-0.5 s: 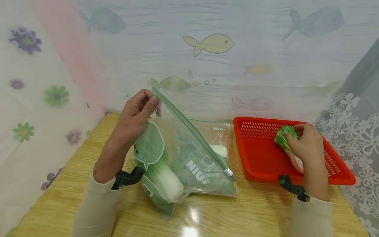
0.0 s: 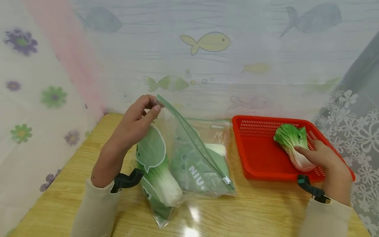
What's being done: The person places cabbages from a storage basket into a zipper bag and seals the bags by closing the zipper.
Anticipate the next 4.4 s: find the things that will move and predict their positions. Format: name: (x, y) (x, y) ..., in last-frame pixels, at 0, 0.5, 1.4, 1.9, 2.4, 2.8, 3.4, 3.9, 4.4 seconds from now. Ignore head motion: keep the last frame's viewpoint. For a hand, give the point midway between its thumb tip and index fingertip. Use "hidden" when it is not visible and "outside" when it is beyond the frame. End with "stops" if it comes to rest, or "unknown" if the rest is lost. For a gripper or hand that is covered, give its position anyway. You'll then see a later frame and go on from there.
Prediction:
clear zipper bag with green dinosaur print: (175, 163) (173, 163) (174, 167) (176, 168) (175, 169) (172, 173) (172, 179) (167, 175) (165, 177)
green and white napa cabbage: (295, 147) (294, 147) (290, 134) (267, 113) (239, 106) (221, 119) (199, 125) (193, 132) (182, 136)
green and white napa cabbage: (162, 180) (160, 181) (161, 182) (161, 182) (160, 186) (160, 186) (157, 188) stops
left hand: (159, 108) (156, 111) (163, 116) (163, 118) (169, 113) (175, 117) (173, 122) (167, 118) (165, 118)
right hand: (302, 143) (299, 151) (297, 141) (265, 125) (227, 125) (201, 137) (195, 135) (188, 133) (180, 138)

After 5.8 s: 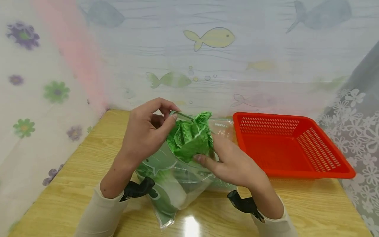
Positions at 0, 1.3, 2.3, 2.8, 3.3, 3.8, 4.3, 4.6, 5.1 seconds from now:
clear zipper bag with green dinosaur print: (176, 174) (183, 171) (191, 153) (198, 151) (192, 150) (191, 158) (189, 161) stops
green and white napa cabbage: (189, 143) (190, 155) (191, 137) (204, 163) (196, 165) (191, 164) (193, 167) (190, 166) (193, 168)
green and white napa cabbage: (169, 184) (177, 187) (192, 178) (193, 186) (184, 185) (184, 190) (186, 191) stops
left hand: (174, 115) (186, 124) (138, 114) (148, 105) (145, 97) (199, 106) (219, 124) (204, 119) (151, 109)
right hand: (189, 149) (192, 159) (237, 121) unknown

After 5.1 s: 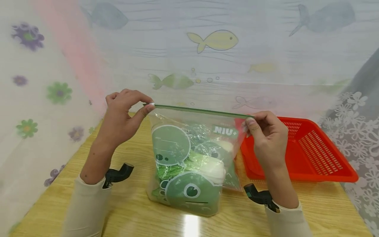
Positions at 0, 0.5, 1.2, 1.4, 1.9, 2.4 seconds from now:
clear zipper bag with green dinosaur print: (191, 160) (192, 161) (189, 163) (184, 165) (156, 140) (144, 141)
green and white napa cabbage: (194, 167) (194, 168) (193, 170) (187, 170) (157, 142) (143, 142)
green and white napa cabbage: (185, 192) (186, 193) (184, 196) (179, 197) (148, 169) (135, 163)
left hand: (153, 107) (166, 130) (168, 159) (162, 157) (136, 131) (127, 133)
right hand: (246, 119) (245, 119) (211, 164) (204, 170) (176, 139) (164, 140)

